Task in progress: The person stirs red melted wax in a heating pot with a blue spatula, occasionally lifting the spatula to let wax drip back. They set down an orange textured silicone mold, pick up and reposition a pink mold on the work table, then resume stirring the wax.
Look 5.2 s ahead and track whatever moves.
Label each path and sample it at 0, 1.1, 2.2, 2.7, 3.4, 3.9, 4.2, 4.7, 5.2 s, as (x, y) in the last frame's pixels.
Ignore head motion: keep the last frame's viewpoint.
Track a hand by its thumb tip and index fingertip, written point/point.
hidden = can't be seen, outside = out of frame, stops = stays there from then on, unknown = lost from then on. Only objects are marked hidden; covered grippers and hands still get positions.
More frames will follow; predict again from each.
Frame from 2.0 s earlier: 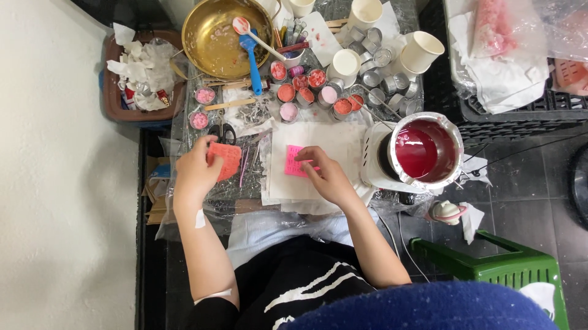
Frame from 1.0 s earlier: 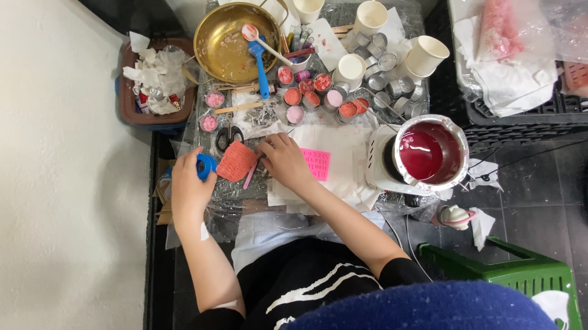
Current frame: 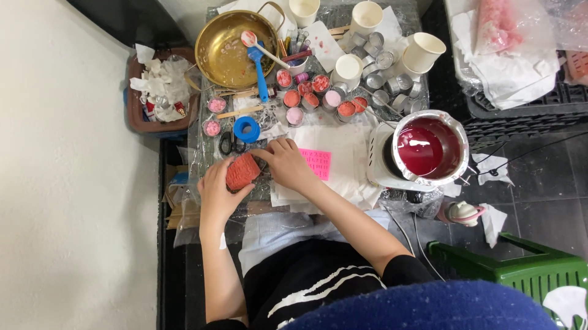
orange textured silicone mold: (242, 171) (227, 167) (227, 174) stops
thin pink and metal craft tools: hidden (260, 170) (260, 161) (260, 161) (260, 161) (260, 161) (260, 161) (260, 161) (253, 158)
left hand: (253, 188)/(230, 158) (257, 181)/(249, 179) (332, 169)/(332, 164) (425, 158)/(436, 134) (434, 168)/(445, 143) (314, 150)/(321, 132) (319, 177)/(314, 150) (316, 177)/(311, 155) (276, 176)/(263, 156)
right hand: (272, 164)/(251, 150) (279, 157)/(265, 149) (387, 182)/(380, 154) (455, 157)/(463, 128) (525, 166)/(507, 129) (465, 163)/(501, 128) (450, 154)/(476, 129) (328, 166)/(326, 149) (327, 165)/(325, 155)

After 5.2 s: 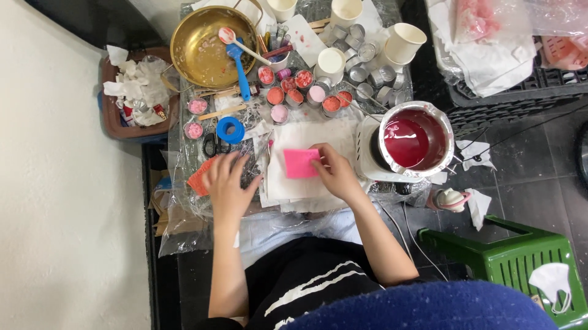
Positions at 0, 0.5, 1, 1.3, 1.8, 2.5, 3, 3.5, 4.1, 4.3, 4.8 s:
orange textured silicone mold: (200, 178) (207, 173) (209, 177) (209, 181) (273, 146) (310, 137) stops
pink alphabet silicone mold: (301, 163) (295, 165) (294, 166) (294, 166) (320, 159) (315, 161) (303, 167) (300, 168) (299, 167) (300, 165) (302, 164)
thin pink and metal craft tools: (236, 161) (231, 159) (234, 159) (235, 160) (234, 159) (232, 156) (238, 148) (245, 141) stops
left hand: (261, 178)/(246, 158) (226, 173)/(220, 167) (226, 188)/(197, 160) (218, 183)/(202, 162) (279, 146)/(270, 123) (238, 171)/(236, 168) (227, 155)/(221, 151) (235, 145)/(221, 136) (235, 143)/(229, 140) (243, 165)/(246, 158) (243, 157)/(241, 155)
right hand: (312, 163)/(310, 153) (303, 162)/(303, 153) (302, 164)/(298, 157) (302, 164)/(300, 157) (335, 165)/(338, 154) (333, 163)/(334, 152) (319, 167)/(318, 155) (316, 167)/(314, 156) (314, 167)/(312, 157) (316, 166)/(313, 155) (317, 163)/(315, 153)

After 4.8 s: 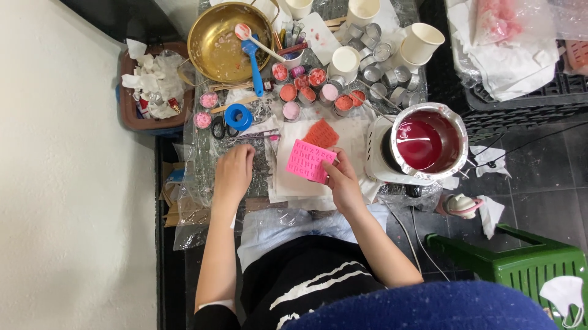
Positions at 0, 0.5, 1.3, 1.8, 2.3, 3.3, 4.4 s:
pink alphabet silicone mold: (311, 161) (311, 161) (311, 159) (287, 163) (234, 175) (236, 169) (237, 167)
thin pink and metal craft tools: (254, 136) (254, 136) (268, 132) (254, 137) stops
left hand: (253, 153)/(250, 151) (248, 127)/(248, 121) (267, 136)/(263, 135) (263, 164)/(260, 156) (222, 179)/(217, 175) (253, 182)/(243, 167) (278, 187)/(271, 172)
right hand: (326, 161)/(324, 151) (326, 160)/(324, 151) (326, 160)/(325, 151) (302, 159)/(300, 151) (259, 177)/(253, 154) (264, 169)/(256, 153) (313, 167)/(315, 156)

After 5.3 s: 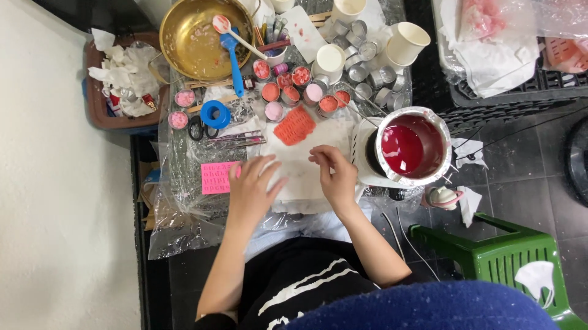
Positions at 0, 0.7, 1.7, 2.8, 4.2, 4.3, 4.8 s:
blue spatula: (234, 64) (234, 64) (234, 64) (233, 67) (433, 151) (464, 163) (431, 165)
left hand: (286, 180)/(277, 165) (288, 186)/(288, 171) (288, 190)/(285, 173) (256, 118)/(248, 100) (304, 142)/(297, 115) (330, 144)/(318, 104) (337, 147)/(327, 141)
right hand: (317, 157)/(317, 150) (306, 176)/(307, 162) (422, 145)/(425, 132) (398, 133)/(417, 107) (481, 181)/(457, 158) (512, 191)/(483, 172) (454, 183)/(438, 166)

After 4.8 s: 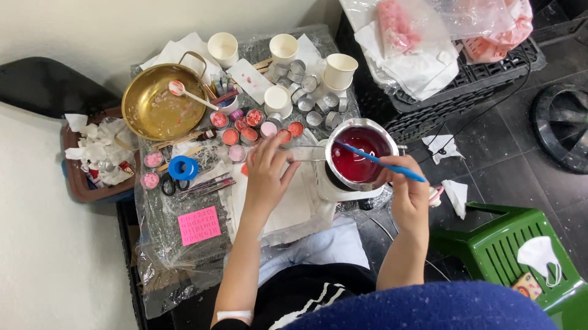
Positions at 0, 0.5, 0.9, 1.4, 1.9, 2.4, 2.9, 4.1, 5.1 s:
blue spatula: (379, 161) (382, 177) (386, 168) (391, 173) (393, 163) (371, 153) (372, 154) (396, 145) (386, 159)
metal wax melting pot with wire handle: (361, 154) (356, 153) (354, 161) (349, 156) (346, 146) stops
left hand: (299, 163)/(289, 160) (295, 183)/(290, 181) (297, 187)/(283, 190) (293, 184)/(285, 178) (295, 189)/(287, 179) (296, 191)/(288, 181) (297, 192)/(290, 184) stops
right hand: (399, 173)/(386, 160) (420, 193)/(390, 185) (423, 179)/(398, 169) (424, 182)/(401, 169) (416, 155)/(416, 150) (386, 137)/(380, 133) (384, 137)/(380, 134) (401, 124)/(414, 127) (394, 146)/(399, 140)

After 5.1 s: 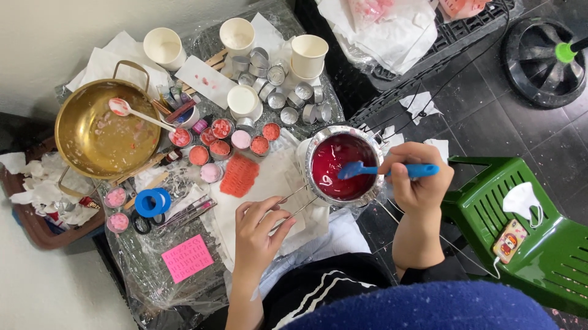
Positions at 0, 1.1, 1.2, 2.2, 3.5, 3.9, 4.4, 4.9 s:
blue spatula: (387, 171) (384, 170) (390, 172) (384, 177) (387, 164) (405, 161) (412, 157) (409, 163)
right hand: (396, 159)/(400, 148) (393, 165)/(396, 154) (400, 163)/(401, 154) (403, 174)/(394, 163) (395, 167)/(400, 156) (426, 166)/(424, 153) (443, 147)/(445, 142) (435, 158)/(437, 150)

